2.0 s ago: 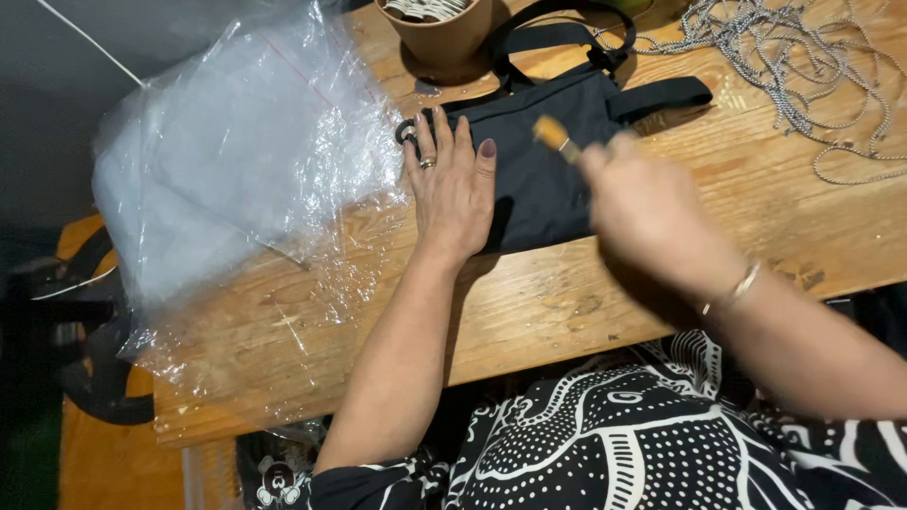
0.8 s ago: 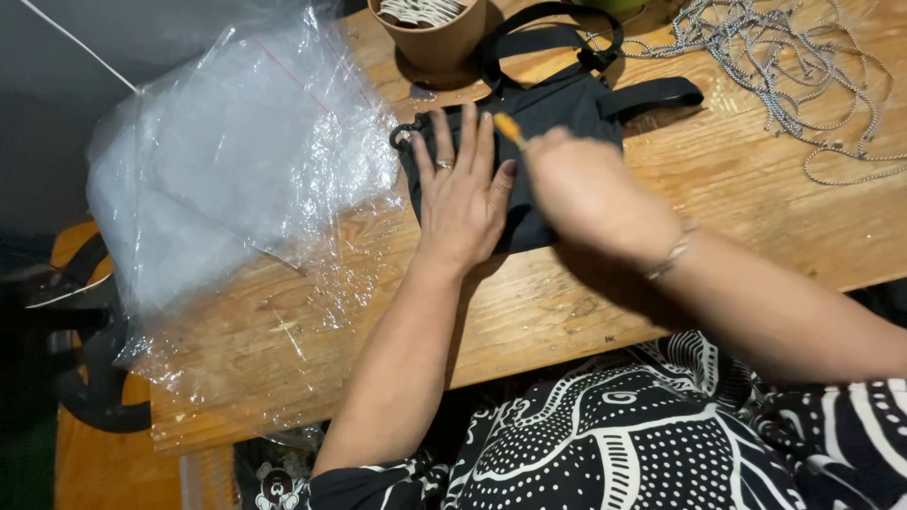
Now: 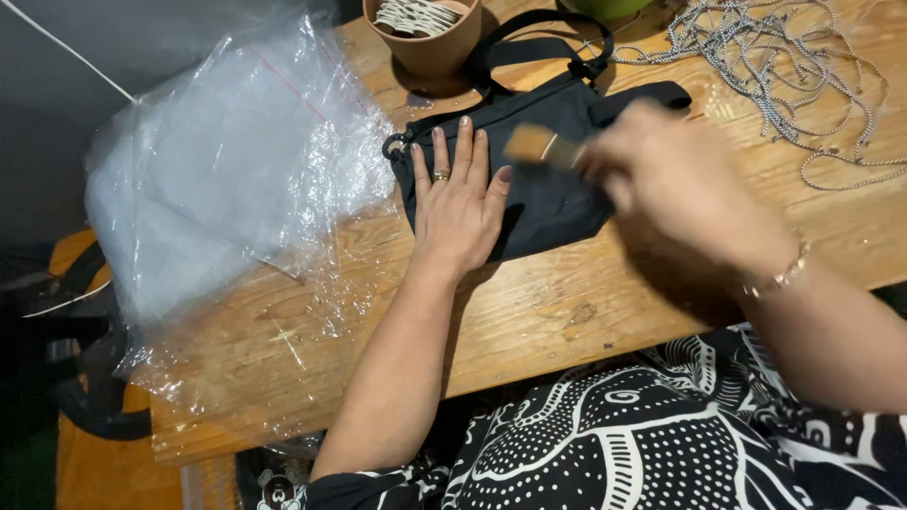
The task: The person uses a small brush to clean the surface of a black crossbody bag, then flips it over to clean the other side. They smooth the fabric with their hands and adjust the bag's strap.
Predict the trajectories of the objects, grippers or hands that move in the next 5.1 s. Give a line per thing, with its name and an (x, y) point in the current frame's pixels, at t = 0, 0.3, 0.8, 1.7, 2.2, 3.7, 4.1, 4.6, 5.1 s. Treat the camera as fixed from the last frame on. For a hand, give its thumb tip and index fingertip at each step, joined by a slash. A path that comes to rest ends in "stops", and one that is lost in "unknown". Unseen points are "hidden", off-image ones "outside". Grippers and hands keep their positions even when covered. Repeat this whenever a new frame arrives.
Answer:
small orange brush: (570, 154) (630, 160) (613, 130) (607, 187) (602, 180) (596, 93) (568, 113) (566, 113) (575, 106)
left hand: (508, 171)/(481, 131) (508, 172)/(480, 131) (495, 168)/(473, 134) (502, 170)/(474, 132) (504, 171)/(469, 133) (496, 189)/(473, 140) (502, 194)/(453, 134) (512, 192)/(449, 133) (525, 201)/(475, 169)
right hand: (615, 172)/(586, 169) (676, 153)/(671, 144) (645, 132)/(646, 132) (648, 191)/(635, 177) (624, 186)/(621, 184) (611, 113)/(625, 105) (584, 126)/(591, 122) (575, 128)/(585, 116) (601, 120)/(618, 110)

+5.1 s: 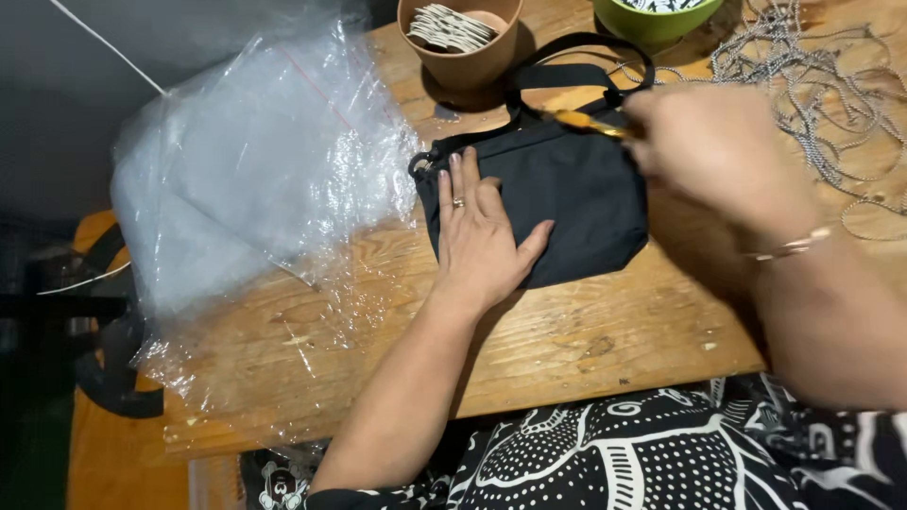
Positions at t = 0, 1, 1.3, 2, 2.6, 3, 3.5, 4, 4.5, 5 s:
black crossbody bag: (539, 201) (547, 224) (547, 222) (544, 225) (546, 225) (539, 218) (529, 211) stops
small orange brush: (607, 129) (569, 170) (566, 167) (568, 158) (565, 165) (566, 146) (532, 163) (539, 173) (505, 182) (568, 131)
left hand: (548, 223)/(498, 187) (479, 176)/(481, 174) (482, 172)/(480, 167) (499, 174)/(479, 152) (504, 184)/(490, 173) (527, 186)/(488, 139) (572, 234)/(476, 182) (572, 235)/(483, 190) (561, 232)/(477, 186) (572, 224)/(482, 181)
right hand: (633, 145)/(651, 135) (592, 184)/(603, 177) (588, 183)/(607, 181) (587, 178)/(614, 178) (595, 188)/(605, 182) (594, 170)/(598, 158) (579, 182)/(580, 172) (578, 187)/(582, 180) (538, 190)/(553, 182) (627, 146)/(620, 141)

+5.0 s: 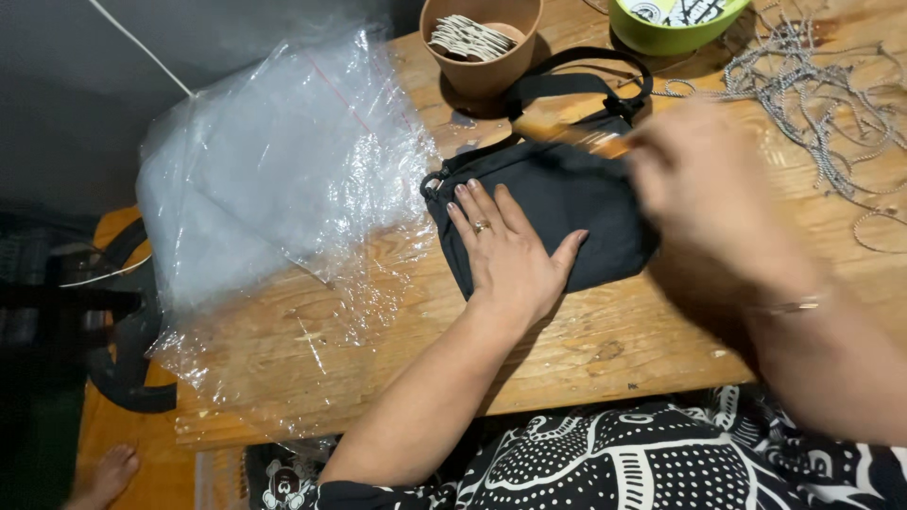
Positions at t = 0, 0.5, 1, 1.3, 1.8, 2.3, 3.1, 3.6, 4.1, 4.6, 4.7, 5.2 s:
black crossbody bag: (544, 213) (549, 205) (543, 205) (541, 206) (545, 200) (543, 198) (536, 195) (539, 197) stops
small orange brush: (581, 139) (554, 178) (546, 192) (566, 260) (621, 174) (641, 132) (497, 227) (493, 185) (522, 140) (610, 149) (607, 174) (625, 225)
left hand: (583, 230)/(495, 187) (447, 189)/(458, 139) (414, 161)/(434, 131) (442, 162)/(457, 136) (535, 192)/(514, 150) (541, 206)/(493, 139) (592, 237)/(575, 187) (590, 241)/(570, 188) (591, 235)/(567, 180) (535, 191)/(506, 150) (546, 193)/(519, 154) (569, 210)/(528, 161)
right hand: (640, 154)/(632, 149) (592, 187)/(583, 169) (592, 204)/(576, 192) (617, 246)/(598, 248) (680, 191)/(670, 184) (691, 153)/(693, 163) (551, 212)/(538, 202) (552, 180)/(541, 174) (573, 142)/(576, 136) (671, 164)/(663, 153) (660, 198)/(662, 202) (667, 258)/(677, 271)

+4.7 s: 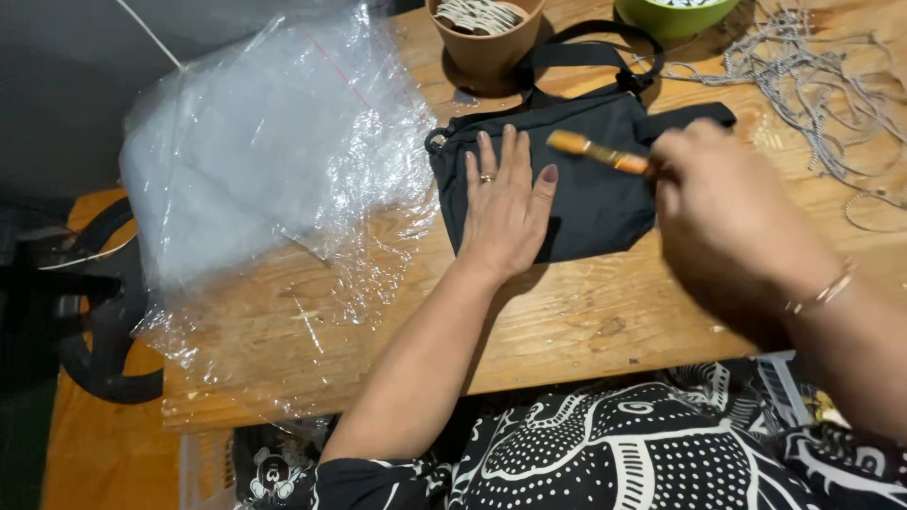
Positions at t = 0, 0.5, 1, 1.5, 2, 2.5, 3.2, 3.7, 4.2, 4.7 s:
black crossbody bag: (547, 181) (547, 182) (543, 181) (529, 140) (492, 144) (562, 212) (566, 195) stops
small orange brush: (609, 156) (626, 208) (641, 166) (668, 82) (613, 135) (650, 151) (616, 166) (624, 175) (625, 193) (662, 126)
left hand: (552, 171)/(522, 135) (572, 191)/(531, 142) (611, 232)/(556, 144) (553, 206)/(551, 129) (453, 155)/(460, 145) (494, 152)/(425, 145) (561, 182)/(549, 176) (510, 158)/(522, 131) (534, 141)/(523, 141) (543, 151)/(527, 105)
right hand: (662, 180)/(663, 185) (667, 240)/(675, 253) (644, 207)/(670, 174) (634, 154)/(630, 129) (581, 184)/(591, 158) (661, 213)/(673, 138) (652, 180)/(650, 171) (675, 184)/(676, 184) (674, 196)/(676, 198) (680, 140)/(669, 121)

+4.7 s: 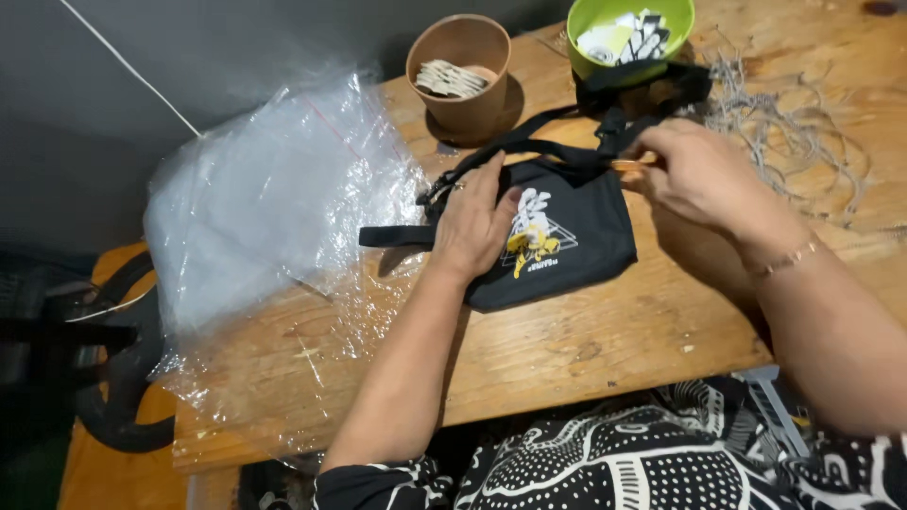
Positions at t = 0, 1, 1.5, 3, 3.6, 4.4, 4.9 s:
black crossbody bag: (539, 229) (520, 229) (523, 235) (520, 235) (521, 234) (516, 229) (516, 228)
small orange brush: (625, 166) (617, 188) (610, 166) (590, 180) (554, 280) (532, 260) (569, 250)
left hand: (518, 193)/(502, 154) (504, 201)/(490, 159) (512, 199)/(493, 162) (486, 181)/(492, 154) (493, 192)/(500, 175) (493, 192)/(492, 171) (498, 193)/(485, 214)
right hand: (641, 177)/(631, 161) (646, 201)/(641, 205) (630, 188)/(613, 173) (627, 209)/(612, 205) (579, 295)/(571, 280) (576, 281)/(552, 262) (624, 256)/(603, 255)

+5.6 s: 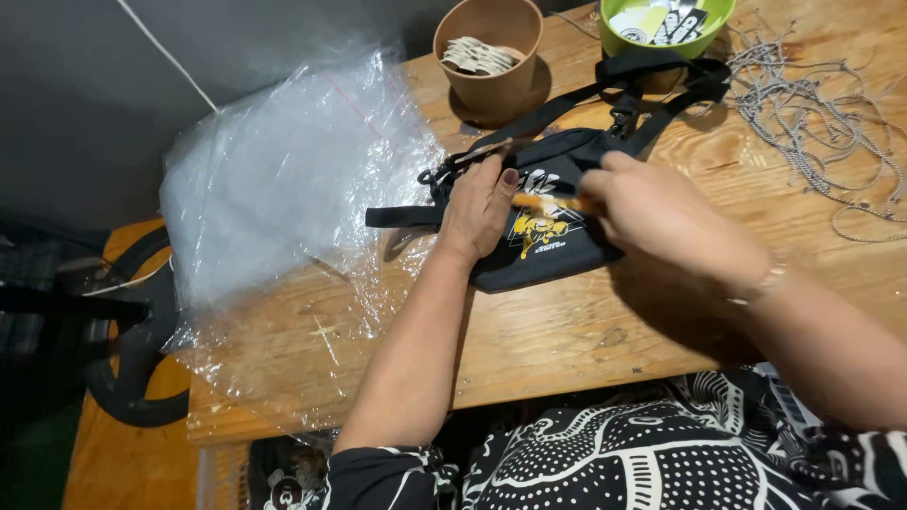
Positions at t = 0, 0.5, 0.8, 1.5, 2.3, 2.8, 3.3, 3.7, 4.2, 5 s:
small orange brush: (564, 204) (565, 260) (650, 207) (604, 88) (633, 153) (626, 158) (592, 230) (611, 250) (541, 251) (574, 235)
left hand: (515, 169)/(514, 165) (527, 177)/(521, 152) (558, 201)/(529, 150) (555, 226)/(563, 149) (571, 239)/(523, 146) (568, 234)/(522, 141) (562, 212)/(522, 146) (544, 190)/(522, 145) stops
right hand: (601, 216)/(591, 206) (593, 265)/(595, 264) (705, 205)/(680, 192) (624, 94)/(631, 87) (655, 191)/(666, 169) (657, 170)/(664, 183) (616, 237)/(625, 240) (632, 264)/(639, 265) (573, 255)/(570, 252) (615, 242)/(601, 236)

